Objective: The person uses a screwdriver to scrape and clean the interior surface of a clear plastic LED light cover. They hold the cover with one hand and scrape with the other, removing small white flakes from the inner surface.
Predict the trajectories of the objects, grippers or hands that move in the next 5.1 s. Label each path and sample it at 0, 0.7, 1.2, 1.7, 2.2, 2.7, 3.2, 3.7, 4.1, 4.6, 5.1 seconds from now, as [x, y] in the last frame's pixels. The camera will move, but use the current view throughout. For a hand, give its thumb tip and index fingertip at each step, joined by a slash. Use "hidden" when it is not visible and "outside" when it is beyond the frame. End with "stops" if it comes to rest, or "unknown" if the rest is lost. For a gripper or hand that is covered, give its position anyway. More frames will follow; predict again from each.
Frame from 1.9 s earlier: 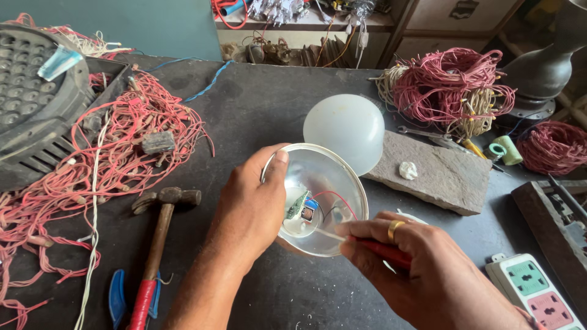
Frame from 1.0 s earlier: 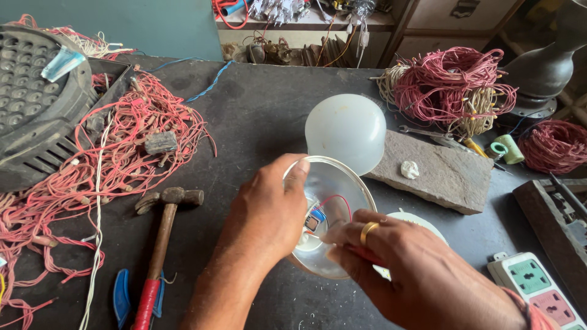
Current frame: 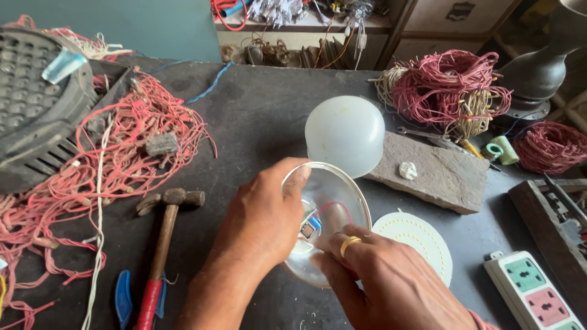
LED bulb housing with circuit board: [325, 223] [332, 234] [327, 236] [343, 251] [340, 252] [347, 245] stops
red-handled screwdriver: [344, 263] [338, 260] [335, 259] [360, 288] [393, 290] [388, 284] [393, 280] [391, 282] stops
left hand: [306, 167]/[307, 164] [320, 176]/[322, 170] [324, 179]/[325, 176] [331, 184]/[335, 181] [316, 192]/[320, 182] [314, 187]/[315, 187] [311, 193]/[310, 205] [311, 189]/[309, 198] [307, 199]/[305, 209] [313, 194]/[310, 199] [312, 195]/[311, 199]
right hand: [321, 267]/[344, 273] [318, 258]/[346, 264] [325, 264]/[361, 273] [351, 291]/[369, 291] [383, 293]/[387, 272] [388, 299]/[372, 269] [389, 296]/[377, 270] [384, 294]/[374, 270] [386, 296]/[386, 275] [382, 299]/[380, 279] [383, 283]/[387, 272]

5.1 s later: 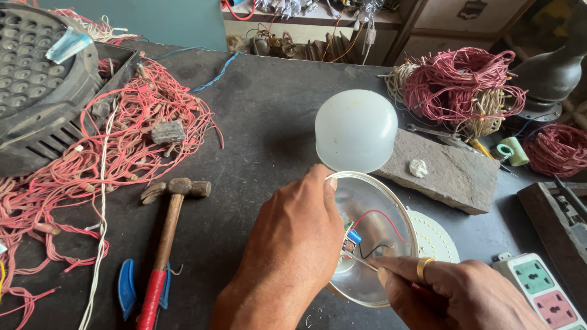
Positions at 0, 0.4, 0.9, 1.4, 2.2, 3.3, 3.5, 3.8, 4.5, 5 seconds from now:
LED bulb housing with circuit board: [367, 238] [366, 238] [367, 238] [367, 238] [369, 238] [370, 239] [373, 241] [377, 242] [378, 254] [363, 286]
red-handled screwdriver: [402, 281] [401, 283] [404, 284] [404, 284] [404, 286] [402, 284] [399, 286] [399, 283] [412, 284] [416, 294]
left hand: [330, 186]/[326, 191] [331, 184]/[328, 190] [331, 182]/[327, 188] [331, 184]/[327, 195] [333, 185]/[329, 192] [332, 189]/[328, 190] [336, 193]/[328, 193] [343, 184]/[335, 186] [357, 195]/[351, 202] [394, 238]/[381, 230]
right hand: [396, 280]/[399, 269] [396, 277]/[404, 271] [402, 293]/[399, 272] [398, 293]/[398, 274] [397, 296]/[396, 277] [390, 292]/[396, 275] [391, 294]/[398, 277] [396, 292]/[397, 279] [401, 295]/[387, 267] [414, 313]/[389, 291]

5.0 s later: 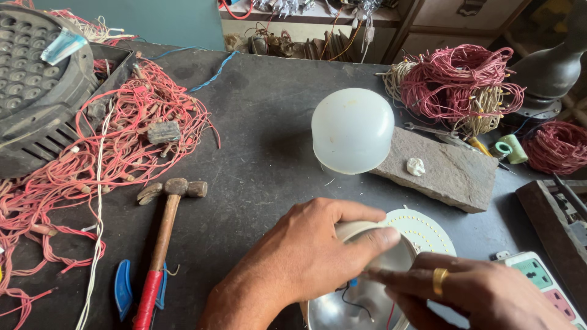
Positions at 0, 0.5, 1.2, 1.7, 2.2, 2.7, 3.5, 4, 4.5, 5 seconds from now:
LED bulb housing with circuit board: [358, 286] [355, 295] [353, 302] [364, 282] [361, 278] [368, 265] [372, 260] [325, 249] [318, 252] [317, 267]
red-handled screwdriver: [413, 292] [412, 300] [402, 295] [395, 290] [385, 286] [381, 299] [445, 289] [466, 178] [419, 217] [355, 271]
left hand: [389, 237]/[376, 228] [401, 257]/[383, 238] [415, 259]/[389, 238] [397, 226]/[369, 225] [394, 225]/[370, 230] [370, 195]/[361, 201] [349, 202]/[346, 202] [335, 199]/[327, 189] [335, 184]/[328, 184] [341, 209]/[348, 220]
right hand: [410, 312]/[385, 289] [405, 317]/[379, 295] [405, 328]/[381, 301] [366, 284]/[379, 252] [365, 294]/[353, 273] [365, 295]/[358, 269] [462, 264]/[438, 268] [440, 178]/[438, 173] [455, 242]/[432, 225] [330, 279]/[322, 256]

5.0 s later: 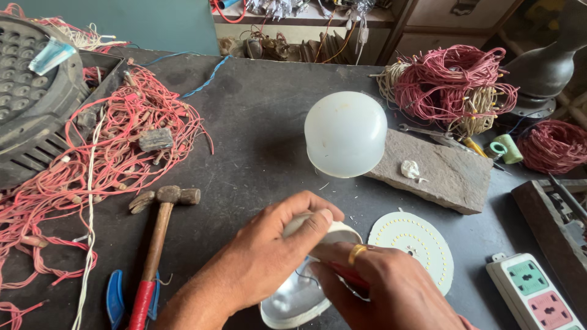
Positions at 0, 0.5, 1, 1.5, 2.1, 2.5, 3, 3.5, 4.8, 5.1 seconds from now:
LED bulb housing with circuit board: [307, 271] [305, 278] [311, 277] [324, 270] [326, 274] [321, 268] [324, 276] [334, 248] [328, 238] [318, 234]
red-handled screwdriver: [347, 273] [344, 278] [324, 300] [321, 296] [317, 292] [315, 290] hidden hidden hidden [367, 276]
left hand: [329, 213]/[338, 223] [335, 219]/[334, 233] [347, 217]/[338, 231] [344, 202]/[340, 225] [353, 207]/[338, 231] [357, 233]/[338, 227] [359, 227]/[344, 227] [357, 192]/[346, 190] [341, 173]/[333, 182] [316, 165]/[315, 175]
right hand: [322, 282]/[313, 260] [327, 288]/[318, 269] [308, 298]/[301, 274] [287, 313]/[293, 299] [306, 300]/[308, 281] [310, 296]/[318, 299] [301, 317]/[293, 288] [331, 295]/[321, 271] [319, 293]/[310, 268] [356, 281]/[345, 259]

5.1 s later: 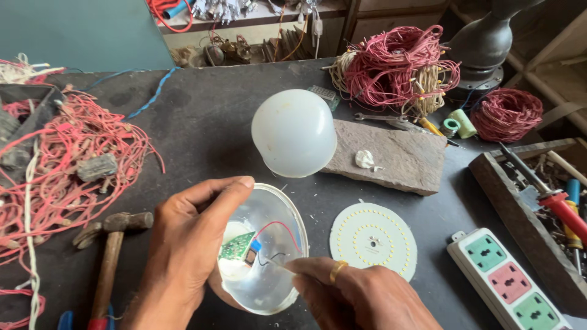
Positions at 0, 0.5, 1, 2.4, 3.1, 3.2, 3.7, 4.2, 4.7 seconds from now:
LED bulb housing with circuit board: [260, 248] [259, 250] [261, 249] [262, 268] [254, 265] [249, 273] [233, 270] [240, 286] [239, 283]
red-handled screwdriver: [316, 282] [284, 284] [280, 285] hidden hidden hidden hidden [274, 311] outside
left hand: [246, 178]/[253, 187] [246, 180]/[253, 188] [252, 182]/[258, 188] [268, 215]/[274, 215] [258, 192]/[242, 184] [258, 216]/[247, 213] [244, 208]/[246, 210] [263, 224]/[268, 221] [266, 229]/[263, 220]
right hand: [305, 290]/[294, 268] [291, 296]/[284, 277] [288, 299]/[280, 278] [250, 329]/[238, 293] [249, 318]/[236, 288] [258, 325]/[235, 289] outside/[234, 316] [246, 312]/[238, 286] [231, 329]/[222, 302]

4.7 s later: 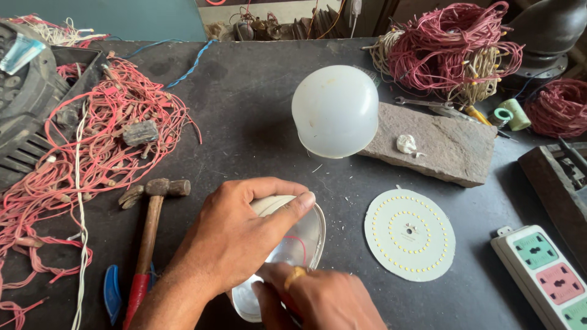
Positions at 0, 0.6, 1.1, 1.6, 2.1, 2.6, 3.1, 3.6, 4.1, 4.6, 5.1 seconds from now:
LED bulb housing with circuit board: [280, 254] [284, 256] [283, 253] [284, 254] [283, 253] [279, 242] [271, 228] [281, 226] [295, 222] [322, 221] [322, 219]
red-handled screwdriver: [288, 301] [291, 295] [293, 289] hidden hidden hidden [373, 256] [354, 202] [355, 219] [355, 219] hidden
left hand: [310, 202]/[303, 196] [315, 202]/[308, 193] [308, 197]/[305, 197] [310, 203]/[303, 198] [309, 203]/[302, 197] [292, 174]/[293, 174] [265, 153]/[278, 168] [262, 167]/[265, 173] [306, 193]/[279, 178] [346, 213]/[305, 187] [302, 196]/[285, 165]
right hand: [269, 298]/[260, 271] [268, 299]/[267, 288] [279, 283]/[269, 264] [266, 296]/[264, 286] [282, 310]/[261, 272] [287, 292]/[271, 265] [346, 260]/[335, 234] [345, 212]/[342, 193] [296, 264]/[306, 259] [293, 237]/[298, 229] [300, 235]/[315, 231]

